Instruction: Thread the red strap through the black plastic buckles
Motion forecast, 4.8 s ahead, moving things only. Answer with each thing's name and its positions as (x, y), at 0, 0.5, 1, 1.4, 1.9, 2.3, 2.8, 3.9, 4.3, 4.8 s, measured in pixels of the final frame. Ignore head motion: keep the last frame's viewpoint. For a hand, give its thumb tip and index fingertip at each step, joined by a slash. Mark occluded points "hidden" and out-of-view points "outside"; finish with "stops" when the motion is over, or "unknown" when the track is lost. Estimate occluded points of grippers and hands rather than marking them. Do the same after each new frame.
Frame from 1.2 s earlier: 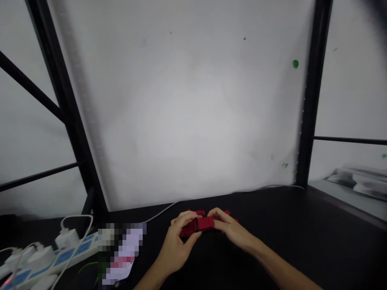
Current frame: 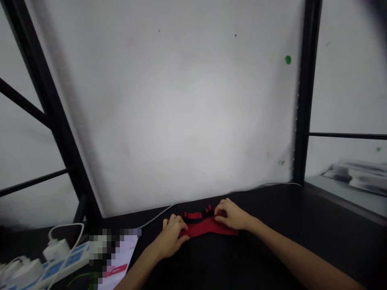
red strap: (203, 229) (199, 231) (185, 243) (179, 243) (180, 241) (190, 240) (195, 243) (192, 250) (194, 245) (200, 240)
black plastic buckle: hidden hidden hidden hidden (204, 229) (196, 231) hidden hidden hidden (195, 241)
left hand: (189, 239)/(189, 235) (184, 234)/(184, 227) (199, 261)/(200, 243) (199, 248)/(202, 237) (198, 243)/(198, 236) (201, 248)/(199, 227) (201, 256)/(202, 240) (204, 272)/(203, 249) (203, 261)/(200, 243) (199, 250)/(198, 236)
right hand: (216, 217)/(215, 216) (207, 225)/(207, 221) (200, 243)/(200, 232) (231, 287)/(224, 260) (203, 226)/(205, 229) (197, 229)/(198, 228) (203, 242)/(202, 235) (195, 254)/(196, 254) (193, 244)/(194, 246) (203, 237)/(209, 242)

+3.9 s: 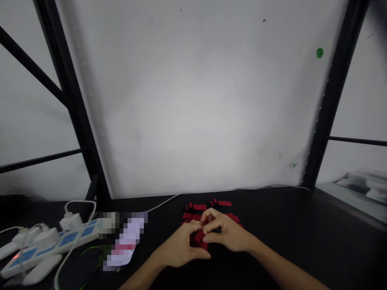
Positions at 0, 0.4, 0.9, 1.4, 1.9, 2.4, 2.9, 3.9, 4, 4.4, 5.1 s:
red strap: (200, 238) (202, 233) (206, 230) (207, 234) (202, 238) (198, 230) (201, 229) (201, 222) (203, 222) (199, 219) (201, 215)
black plastic buckle: hidden hidden (202, 230) (227, 227) hidden hidden hidden hidden hidden hidden hidden
left hand: (211, 259)/(211, 238) (209, 249)/(207, 232) (206, 239)/(205, 226) (196, 269)/(190, 250) (186, 241)/(192, 229) (195, 240)/(202, 228) (189, 224)/(186, 234) (196, 220)/(195, 217) (196, 219)/(195, 216) (194, 218)/(195, 213) (196, 221)/(198, 209)
right hand: (204, 242)/(204, 242) (202, 232)/(202, 234) (210, 227)/(216, 232) (235, 224)/(237, 218) (202, 245)/(200, 237) (201, 230)/(201, 236) (202, 224)/(202, 221) (198, 233)/(194, 217) (196, 234)/(193, 218) (198, 219)/(202, 218) (208, 213)/(207, 207)

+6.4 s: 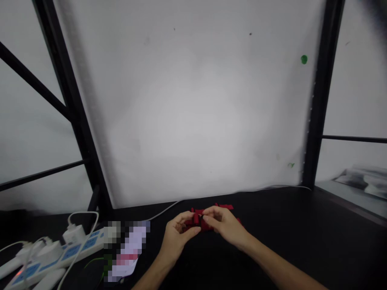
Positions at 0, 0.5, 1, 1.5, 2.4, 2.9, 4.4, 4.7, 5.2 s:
red strap: (199, 221) (199, 229) (200, 227) (196, 209) stops
red strap: hidden hidden hidden hidden (208, 226) (196, 237) (197, 233) (201, 234) (208, 243)
left hand: (200, 229)/(198, 217) (203, 237)/(204, 221) (202, 235)/(204, 218) (186, 213)/(190, 204) (193, 230)/(192, 226) (211, 248)/(212, 236) (206, 238)/(207, 226) (209, 243)/(208, 230) (208, 254)/(210, 240)
right hand: (202, 220)/(201, 221) (202, 228)/(208, 235) (206, 228)/(211, 231) (201, 204)/(201, 203) (226, 223)/(226, 220) (209, 232)/(211, 222) (206, 219)/(208, 223) (208, 223)/(210, 225) (218, 245)/(217, 243)

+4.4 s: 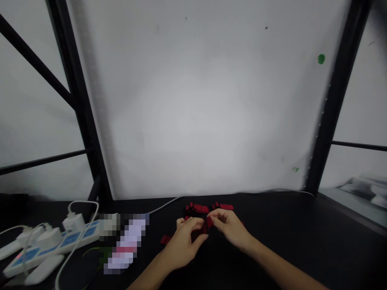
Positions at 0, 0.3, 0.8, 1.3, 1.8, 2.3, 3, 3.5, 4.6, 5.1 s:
red strap: (197, 230) (201, 232) (207, 241) (203, 236) (203, 234) (218, 236) (216, 235) (211, 234) (205, 230) (206, 229)
black plastic buckle: (206, 223) (205, 226) hidden hidden hidden (209, 236) hidden hidden hidden hidden
left hand: (205, 237)/(207, 225) (208, 241)/(208, 229) (207, 252)/(209, 238) (210, 250)/(209, 236) (209, 241)/(210, 229) (209, 246)/(210, 232) (203, 249)/(206, 237) (201, 235)/(204, 223) (198, 221)/(200, 231) (203, 223)/(202, 222)
right hand: (207, 218)/(208, 221) (209, 221)/(210, 223) (218, 245)/(217, 243) (207, 240)/(205, 237) (205, 231)/(208, 224) (223, 232)/(232, 236) (224, 228)/(221, 222) (214, 238)/(213, 234) (205, 250)/(202, 236) (213, 242)/(208, 227)

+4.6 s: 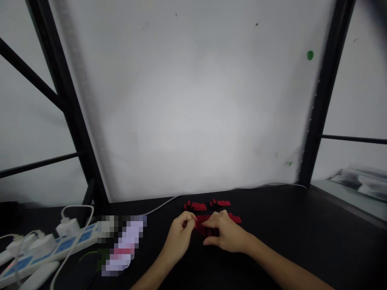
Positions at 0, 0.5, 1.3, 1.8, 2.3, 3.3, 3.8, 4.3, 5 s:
red strap: (203, 227) (203, 226) (203, 224) (207, 226) (207, 237) (202, 230) (208, 224) (220, 200) (220, 202)
left hand: (195, 219)/(197, 228) (200, 221)/(199, 219) (205, 235)/(207, 218) (201, 226)/(204, 214) (205, 227)/(212, 225) (205, 238)/(208, 222) (201, 233)/(205, 218) (213, 202)/(213, 199) (189, 222)/(190, 218)
right hand: (203, 247)/(200, 233) (210, 238)/(205, 224) (204, 224)/(210, 230) (213, 233)/(214, 226) (206, 223)/(207, 230) (205, 228)/(211, 236) (210, 219)/(210, 221) (222, 196)/(222, 196) (232, 222)/(231, 217)

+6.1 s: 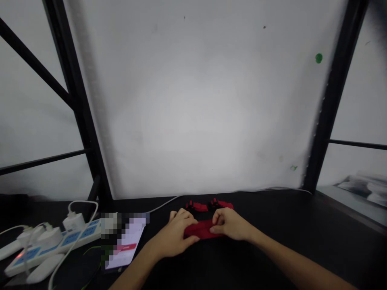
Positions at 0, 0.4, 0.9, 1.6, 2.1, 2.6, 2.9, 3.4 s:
red strap: (203, 231) (200, 227) (188, 235) (186, 233) (190, 231) (198, 229) (200, 232) (208, 238)
black plastic buckle: hidden hidden hidden (220, 235) (210, 222) (210, 223) (209, 225) hidden
left hand: (197, 240)/(200, 229) (196, 235)/(199, 226) (203, 240)/(211, 229) (205, 236)/(208, 229) (205, 229)/(207, 223) (210, 237)/(208, 217) (211, 240)/(212, 229) (208, 251)/(213, 238)
right hand: (212, 233)/(214, 227) (210, 227)/(211, 226) (232, 250)/(229, 236) (223, 237)/(222, 235) (210, 218)/(214, 224) (210, 223)/(214, 228) (211, 221)/(213, 223) (218, 244)/(217, 242)

